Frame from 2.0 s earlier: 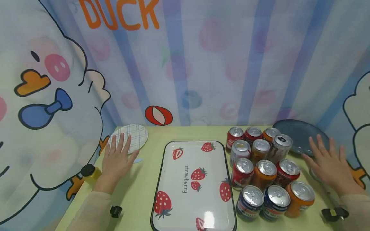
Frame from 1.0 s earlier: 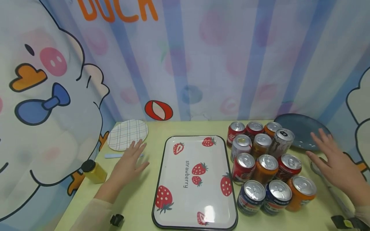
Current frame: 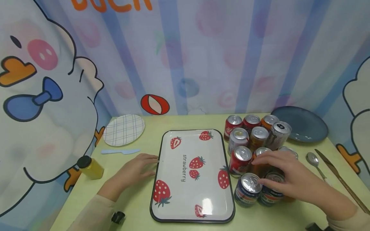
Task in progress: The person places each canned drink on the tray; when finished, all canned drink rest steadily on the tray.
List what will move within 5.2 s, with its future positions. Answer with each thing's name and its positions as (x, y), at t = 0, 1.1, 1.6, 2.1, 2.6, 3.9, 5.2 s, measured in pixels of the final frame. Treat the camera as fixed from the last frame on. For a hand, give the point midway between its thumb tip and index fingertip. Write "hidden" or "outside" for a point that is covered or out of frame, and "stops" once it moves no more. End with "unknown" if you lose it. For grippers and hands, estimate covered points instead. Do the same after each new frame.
blue Pepsi can: (248, 189) (247, 187) (219, 168) (189, 147) (176, 134) stops
right hand: (249, 170) (242, 180) (216, 161) (187, 141) (175, 127) (209, 157) (263, 182)

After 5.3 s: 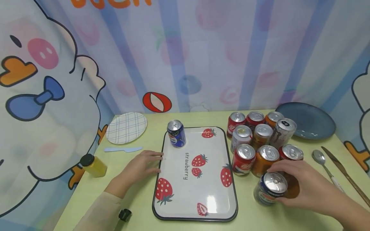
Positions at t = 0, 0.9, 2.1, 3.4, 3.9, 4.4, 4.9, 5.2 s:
blue Pepsi can: (271, 189) (187, 154) (176, 148) stops
orange Fanta can: (293, 185) (293, 185) (293, 185) (298, 184) (289, 186) (226, 176) (182, 169) (176, 169)
right hand: (263, 181) (186, 147) (199, 148) (289, 176) (280, 177) (222, 169) (180, 162) (173, 162)

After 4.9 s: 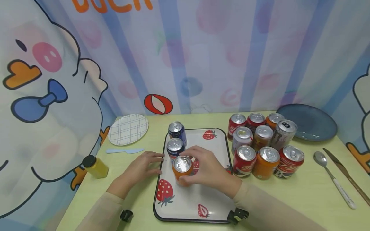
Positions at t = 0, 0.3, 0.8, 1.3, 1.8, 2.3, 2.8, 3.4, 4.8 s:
red Coca-Cola can: (244, 161) (244, 161) (244, 161) (244, 161) (244, 161) (244, 162) (226, 172) (183, 191) (179, 195)
right hand: (180, 163) (174, 163) (181, 163) (222, 156) (241, 153) (240, 155) (223, 165) (181, 184) (251, 149)

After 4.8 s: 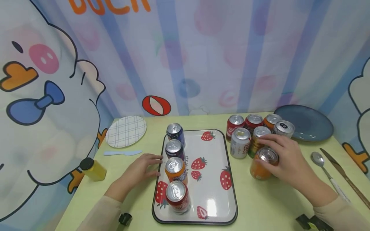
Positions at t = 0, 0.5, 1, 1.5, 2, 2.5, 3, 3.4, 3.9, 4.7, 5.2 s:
orange Fanta can: (264, 164) (264, 163) (261, 164) (220, 149) (196, 137) (193, 137) stops
red Coca-Cola can: (286, 159) (286, 159) (286, 159) (286, 159) (286, 159) (286, 159) (286, 159) (286, 159) (286, 159) (287, 162) (254, 163)
right hand: (250, 149) (259, 154) (255, 157) (217, 142) (193, 131) (190, 131) (208, 140) (245, 148) (277, 156) (279, 157) (248, 156)

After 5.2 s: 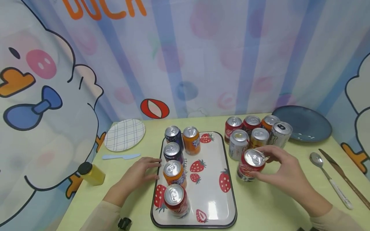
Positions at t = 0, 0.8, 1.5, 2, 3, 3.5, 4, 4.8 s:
red Coca-Cola can: (251, 166) (195, 156) (191, 151) stops
tall silver can: (279, 135) (279, 135) (279, 135) (279, 135) (277, 153) (232, 166) (199, 174) (197, 172)
right hand: (247, 158) (194, 150) (219, 143) (266, 130) (272, 141) (231, 156) (198, 163) (235, 145)

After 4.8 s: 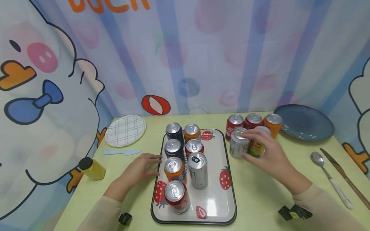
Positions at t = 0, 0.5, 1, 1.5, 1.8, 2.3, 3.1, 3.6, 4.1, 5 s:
slim yellow and green can: (258, 143) (258, 142) (259, 152) (225, 180) (207, 194) (203, 196) stops
short silver Diet Coke can: (239, 143) (239, 143) (239, 143) (239, 143) (239, 143) (239, 143) (239, 142) (240, 143) (227, 140) (212, 138)
right hand: (236, 143) (254, 132) (255, 142) (223, 170) (204, 184) (202, 186) (240, 134) (236, 135) (225, 133) (221, 129)

